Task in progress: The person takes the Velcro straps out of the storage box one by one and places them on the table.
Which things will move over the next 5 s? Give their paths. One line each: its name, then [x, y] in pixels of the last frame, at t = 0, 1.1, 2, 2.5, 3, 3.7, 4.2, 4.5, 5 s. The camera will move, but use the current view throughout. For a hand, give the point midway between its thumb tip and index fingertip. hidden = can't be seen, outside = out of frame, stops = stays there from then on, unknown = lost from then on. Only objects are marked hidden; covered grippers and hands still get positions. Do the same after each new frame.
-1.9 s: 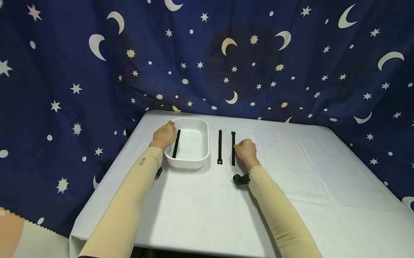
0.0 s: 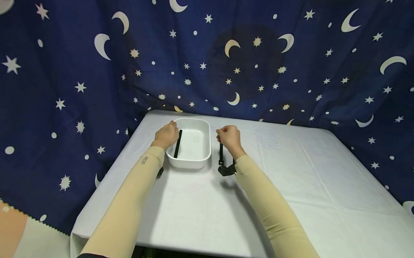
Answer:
right hand: [223, 132] [208, 132] [198, 136] [189, 143] [187, 149] [181, 153] [184, 153] [186, 154] [188, 153]

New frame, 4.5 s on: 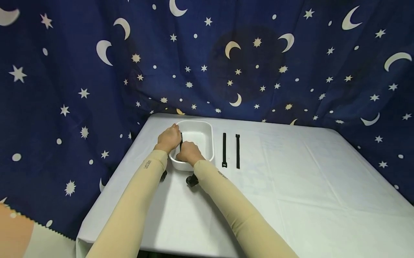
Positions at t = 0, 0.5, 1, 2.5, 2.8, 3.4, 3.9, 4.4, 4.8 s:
black Velcro strap: [181, 145] [185, 145] [187, 146] [189, 143] [190, 142] [193, 138] [201, 136] [211, 135] [224, 138]
right hand: [188, 157] [190, 156] [196, 153] [197, 149] [196, 147] [199, 143] [208, 141] [218, 139] [230, 142]

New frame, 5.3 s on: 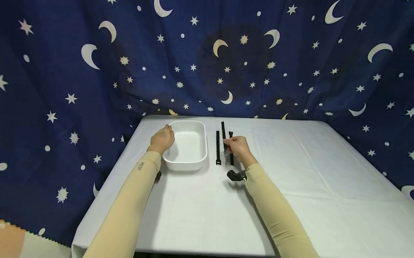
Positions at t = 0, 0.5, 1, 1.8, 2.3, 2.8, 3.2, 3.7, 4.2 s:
black Velcro strap: [224, 139] [235, 141] [242, 146] stops
right hand: [231, 142] [241, 144] [248, 148] [248, 151] [248, 152] stops

